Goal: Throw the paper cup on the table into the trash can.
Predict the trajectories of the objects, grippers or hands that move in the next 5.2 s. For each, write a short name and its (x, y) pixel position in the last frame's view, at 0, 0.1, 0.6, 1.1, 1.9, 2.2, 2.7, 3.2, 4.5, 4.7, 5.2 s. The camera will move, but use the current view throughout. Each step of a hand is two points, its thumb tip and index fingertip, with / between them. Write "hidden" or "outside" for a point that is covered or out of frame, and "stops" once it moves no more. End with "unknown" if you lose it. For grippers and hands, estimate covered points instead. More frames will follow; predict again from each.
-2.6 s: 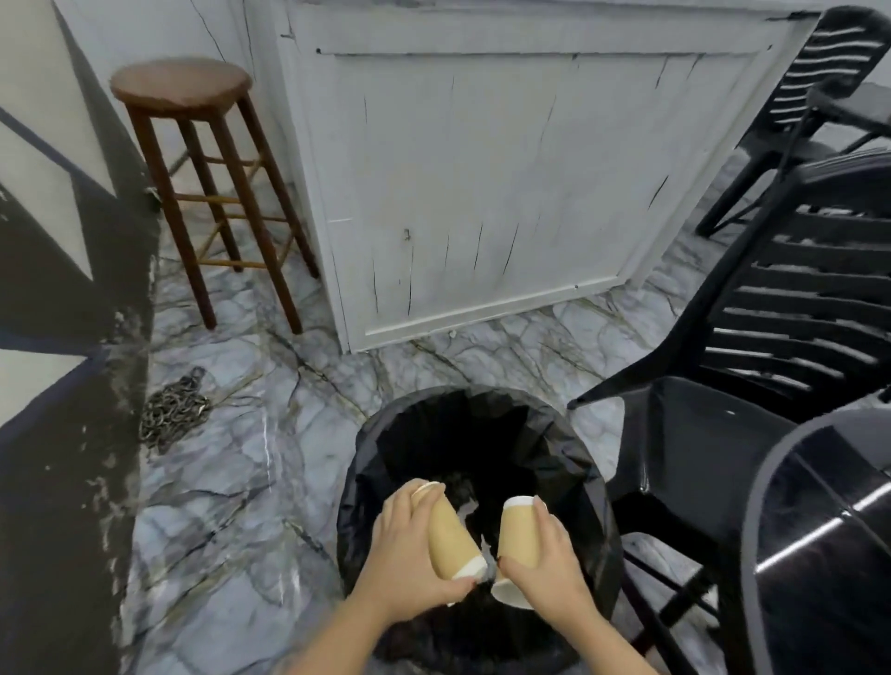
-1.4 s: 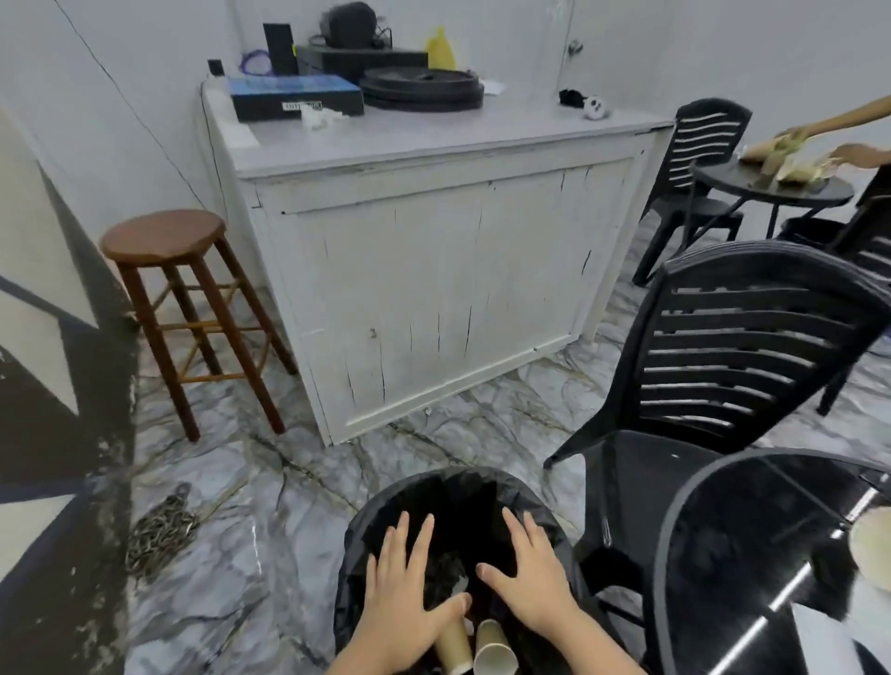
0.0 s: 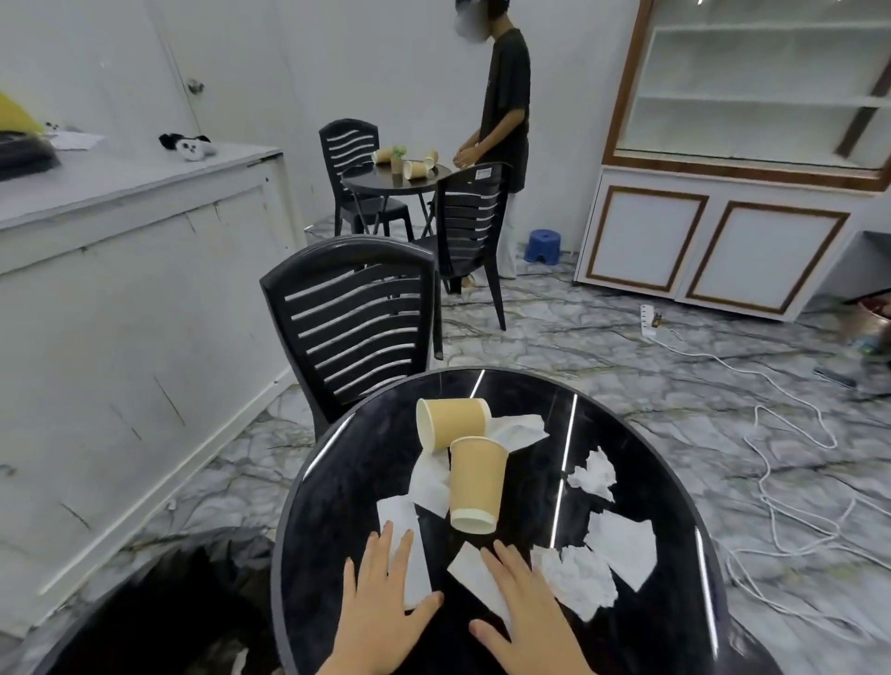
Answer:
long folded white tissue: (404, 540) (404, 540) (404, 530) (398, 576) outside outside outside outside stops
folded white tissue: (477, 576) (477, 576) (476, 575) (456, 577) (207, 617) (215, 636) (250, 672) (269, 673) stops
left hand: (442, 600)/(408, 537) (438, 592)/(409, 541) (418, 561)/(413, 540) (409, 607)/(428, 589) outside outside outside outside/(101, 659) (470, 448)/(462, 415) (456, 424)/(454, 395) (450, 427)/(454, 397)
right hand: (465, 626)/(475, 546) (461, 615)/(472, 534) (472, 586)/(471, 567) (465, 601)/(447, 573) (175, 638)/(155, 627) (172, 649)/(172, 637) outside/(212, 643) (161, 669)/(186, 632) (502, 467)/(528, 431) (475, 460)/(511, 421) (444, 455)/(502, 414)

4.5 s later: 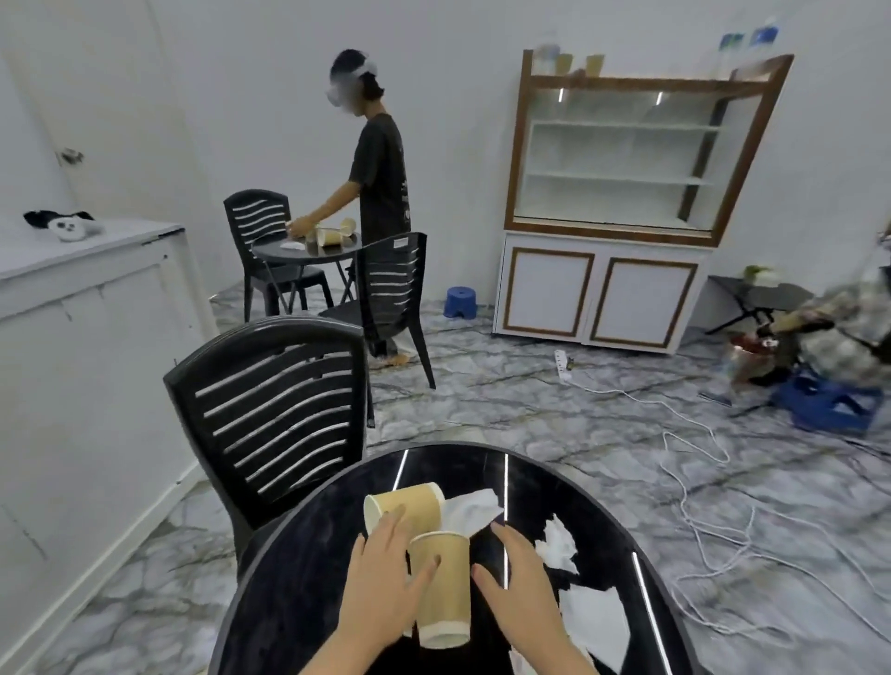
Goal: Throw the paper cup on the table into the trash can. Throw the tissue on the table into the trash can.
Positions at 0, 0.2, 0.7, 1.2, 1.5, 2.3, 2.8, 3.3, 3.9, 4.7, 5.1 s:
brown paper cup: (405, 508) (405, 508) (419, 513) (419, 514) (397, 502) outside outside outside outside stops
brown paper cup: (441, 589) (441, 589) (432, 577) (434, 575) (434, 565) outside outside outside outside stops
left hand: (435, 555)/(418, 510) (414, 525)/(406, 487) (407, 526)/(405, 487) (411, 527)/(406, 488) (394, 520)/(381, 482) outside outside outside outside (110, 660)/(70, 621) (368, 590)/(337, 545)
right hand: (469, 566)/(489, 518) (439, 562)/(469, 508) (403, 560)/(459, 501) (413, 560)/(462, 506) (411, 555)/(460, 493) outside/(126, 662) outside outside outside outside/(232, 578) (441, 621)/(477, 543)

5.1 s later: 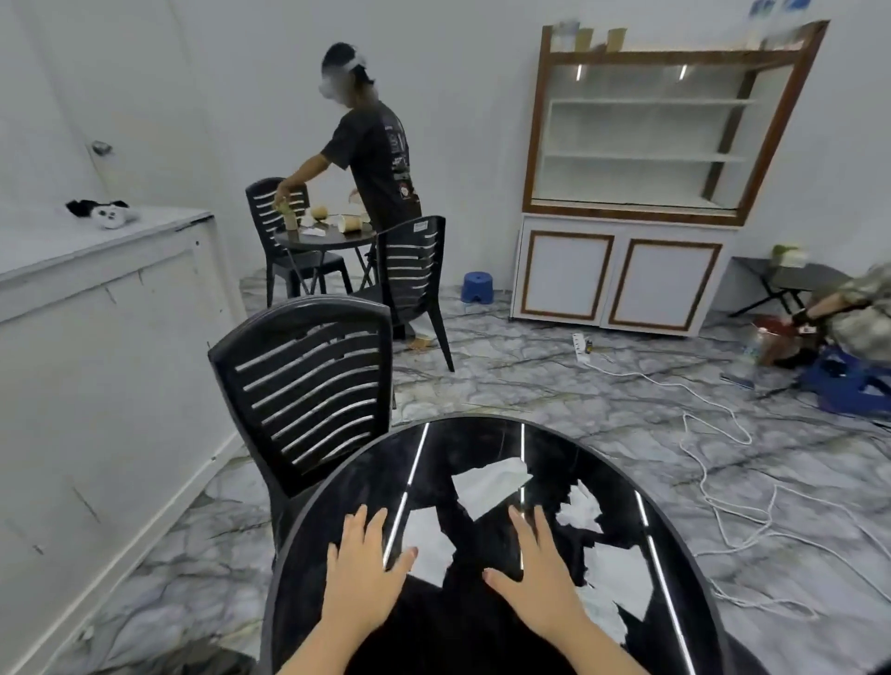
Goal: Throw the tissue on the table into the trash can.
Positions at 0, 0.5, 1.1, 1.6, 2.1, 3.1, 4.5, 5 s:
flat white tissue: (427, 544) (427, 544) (441, 543) (443, 555) (381, 588) outside outside hidden
wrinkled white tissue: (601, 614) (601, 614) (555, 609) (552, 615) (492, 588) outside outside hidden
left hand: (412, 540)/(381, 501) (454, 553)/(446, 506) (457, 564)/(451, 532) (453, 568)/(456, 549) (388, 612)/(395, 572) outside outside unknown
right hand: (480, 568)/(511, 500) (549, 616)/(578, 555) (550, 605)/(562, 569) (547, 607)/(552, 589) (488, 608)/(474, 580) outside outside unknown

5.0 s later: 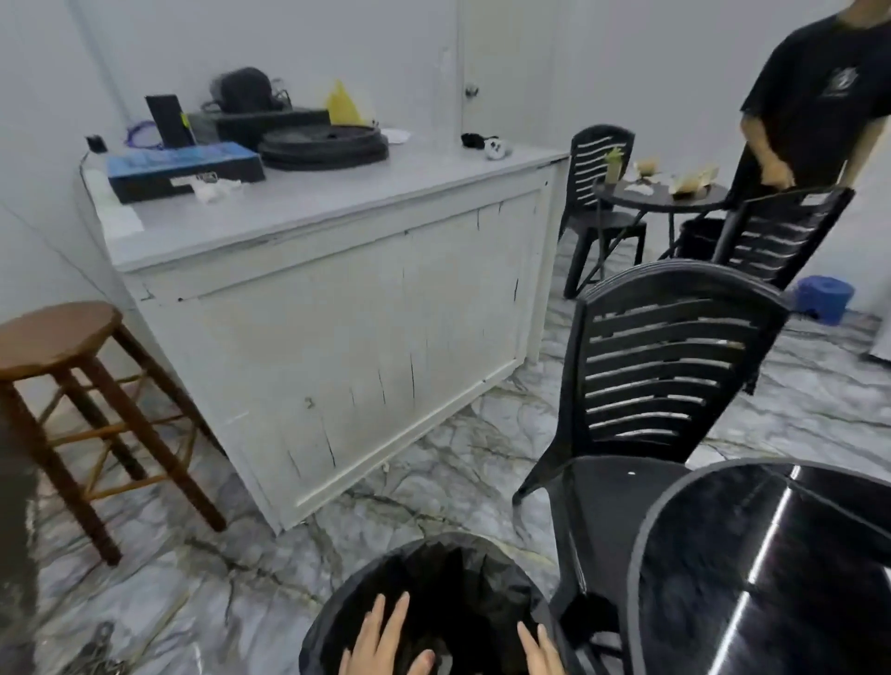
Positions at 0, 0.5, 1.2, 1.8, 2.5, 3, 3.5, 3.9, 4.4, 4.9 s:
tapered white tissue: outside outside outside outside outside outside outside (662, 561) (416, 633) outside
square white tissue: outside outside outside outside outside outside outside (791, 638) (499, 659) outside

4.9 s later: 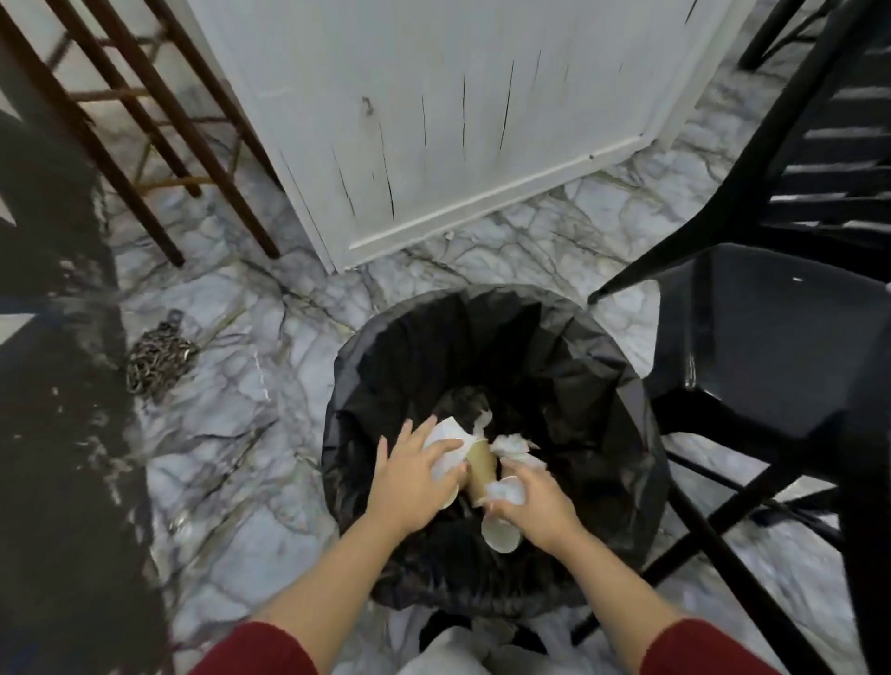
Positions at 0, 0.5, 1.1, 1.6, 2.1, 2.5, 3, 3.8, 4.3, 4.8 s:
square white tissue: (507, 491) (503, 517) stops
left hand: (462, 458)/(463, 435) (474, 452)/(456, 408) outside outside outside outside outside outside outside outside/(769, 188)
right hand: (481, 496)/(499, 458) (503, 489)/(541, 421) outside outside unknown

